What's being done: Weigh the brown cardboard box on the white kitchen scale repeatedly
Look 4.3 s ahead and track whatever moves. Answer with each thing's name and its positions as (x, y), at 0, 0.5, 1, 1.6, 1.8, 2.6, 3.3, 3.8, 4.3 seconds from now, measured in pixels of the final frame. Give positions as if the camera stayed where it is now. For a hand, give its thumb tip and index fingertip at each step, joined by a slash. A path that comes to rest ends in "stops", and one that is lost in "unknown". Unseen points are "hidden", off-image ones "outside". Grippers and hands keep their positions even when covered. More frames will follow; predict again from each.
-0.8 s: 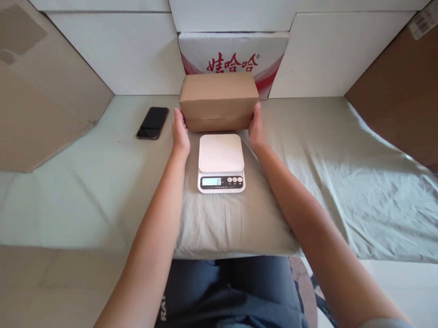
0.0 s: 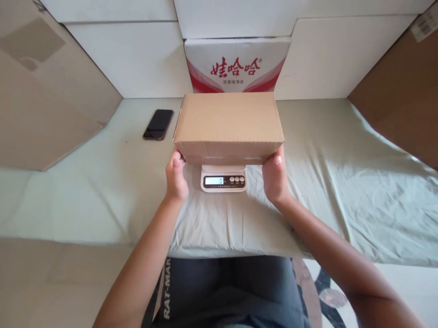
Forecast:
left hand: (171, 160)/(189, 141) (176, 164)/(191, 144) (177, 165)/(192, 146) (177, 165)/(192, 147) (177, 165)/(192, 146) (165, 163)/(174, 137) (166, 156)/(178, 135) (165, 154)/(178, 135) (168, 153)/(183, 136)
right hand: (278, 157)/(267, 128) (279, 158)/(271, 130) (278, 158)/(270, 130) (277, 158)/(268, 130) (278, 157)/(268, 130) (286, 155)/(284, 129) (281, 153)/(277, 130) (280, 151)/(274, 133) (281, 149)/(271, 134)

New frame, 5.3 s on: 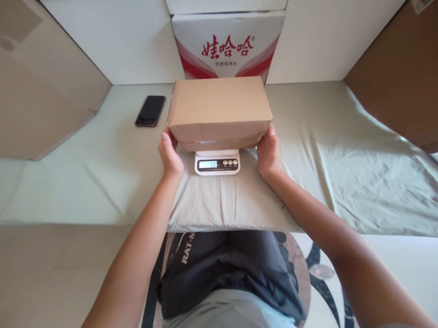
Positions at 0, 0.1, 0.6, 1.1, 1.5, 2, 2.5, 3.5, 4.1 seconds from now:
brown cardboard box: (220, 113) (220, 113) (220, 113) (220, 113) (220, 113) (220, 113) (220, 113) (219, 113) (217, 91)
left hand: (158, 133)/(177, 121) (159, 133)/(178, 122) (160, 132)/(177, 123) (162, 132)/(178, 124) (163, 132)/(179, 122) (163, 132)/(180, 124) (162, 135)/(180, 126) (162, 134)/(185, 124) (148, 96)/(182, 98)
right hand: (270, 130)/(260, 114) (270, 131)/(260, 115) (270, 131)/(259, 115) (271, 131)/(259, 115) (271, 131)/(259, 114) (271, 130)/(259, 113) (272, 130)/(260, 112) (269, 129)/(254, 113) (270, 106)/(259, 84)

